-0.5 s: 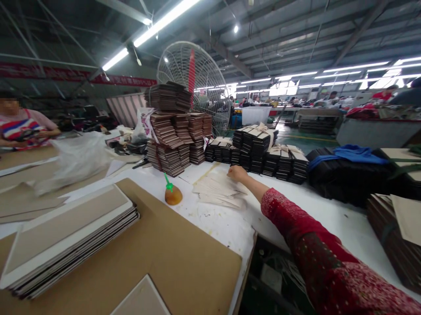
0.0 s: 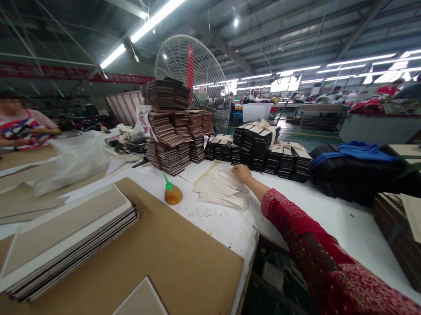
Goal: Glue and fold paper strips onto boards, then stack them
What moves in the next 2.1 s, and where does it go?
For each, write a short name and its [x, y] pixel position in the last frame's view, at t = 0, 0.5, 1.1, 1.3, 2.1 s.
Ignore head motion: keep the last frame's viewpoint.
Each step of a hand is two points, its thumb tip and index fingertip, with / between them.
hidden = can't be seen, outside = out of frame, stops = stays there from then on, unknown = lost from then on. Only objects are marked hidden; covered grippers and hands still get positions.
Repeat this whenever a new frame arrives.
white paper strip: hidden [146, 304] outside outside outside
right hand: [232, 168]/[234, 169] [160, 281]/[166, 275] outside outside [108, 303]/[127, 301]

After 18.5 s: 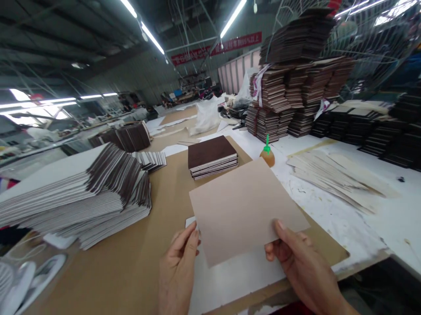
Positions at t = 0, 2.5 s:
beige paper sheet: [243, 210] [225, 241]
left hand: [195, 232]/[195, 224] [180, 249]/[182, 242]
right hand: [276, 223]/[280, 247] [261, 217]/[257, 205]

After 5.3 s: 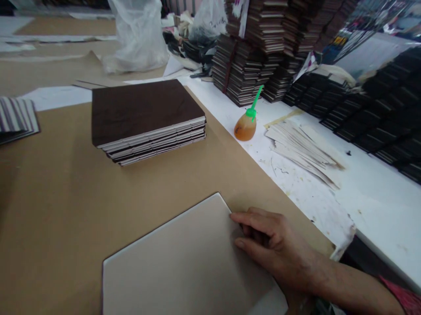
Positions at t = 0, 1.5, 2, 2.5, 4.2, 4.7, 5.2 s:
glue bottle with green nozzle: [245, 126] [245, 126] [245, 126] [245, 126] [255, 120] [226, 163] [178, 226]
beige paper sheet: [187, 271] [179, 292] [184, 285] [181, 291] [182, 243] stops
right hand: [241, 242]/[228, 225] [235, 239]/[227, 218] [234, 239]/[225, 219] [243, 247]/[218, 245] [254, 121]/[257, 118] unknown

